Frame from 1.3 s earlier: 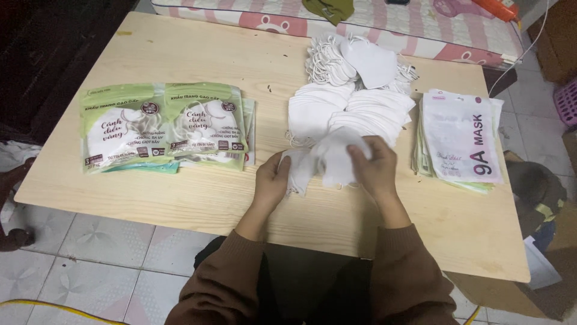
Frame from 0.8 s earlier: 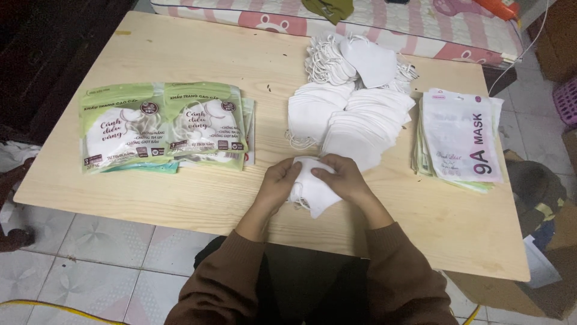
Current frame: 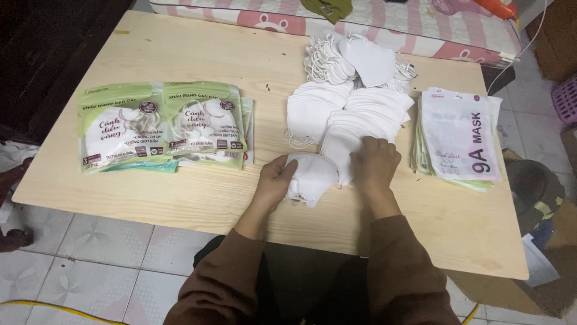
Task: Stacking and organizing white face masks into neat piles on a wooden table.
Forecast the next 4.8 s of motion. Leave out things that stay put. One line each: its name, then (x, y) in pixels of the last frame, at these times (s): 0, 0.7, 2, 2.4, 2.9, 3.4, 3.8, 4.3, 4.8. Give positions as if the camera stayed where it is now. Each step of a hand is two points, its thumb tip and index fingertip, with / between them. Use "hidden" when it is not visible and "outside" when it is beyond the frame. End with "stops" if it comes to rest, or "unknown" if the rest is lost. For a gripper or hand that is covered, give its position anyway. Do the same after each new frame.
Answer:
white face mask: (343, 153) (344, 155) (315, 183) (314, 180) (314, 179) (311, 178) hidden hidden hidden
white face mask: hidden hidden (345, 147) (345, 147) (345, 147) (351, 138) (315, 179) stops
right hand: (355, 156)/(365, 141) (364, 149)/(364, 148) (315, 165)/(316, 159) (350, 154)/(362, 139) (352, 156)/(361, 145) (369, 142)/(379, 131) (320, 164)/(322, 157) (314, 166)/(316, 163) (350, 158)/(363, 143)

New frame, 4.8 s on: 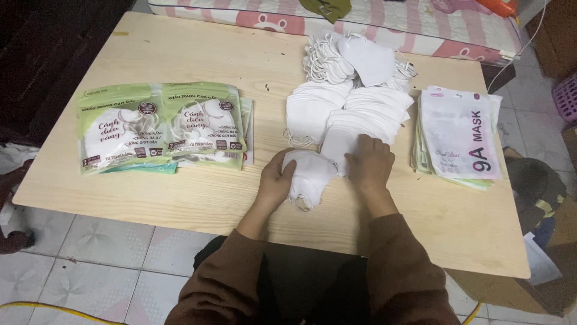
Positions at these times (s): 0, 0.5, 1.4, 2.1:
white face mask: (341, 145) (345, 142) (311, 177) (310, 175)
left hand: (293, 160)/(293, 148) (291, 165)/(301, 157) (293, 160)/(298, 159) (290, 158)/(296, 157)
right hand: (349, 156)/(362, 141) (362, 140)/(367, 137) (334, 152)/(337, 146) (364, 140)/(367, 138)

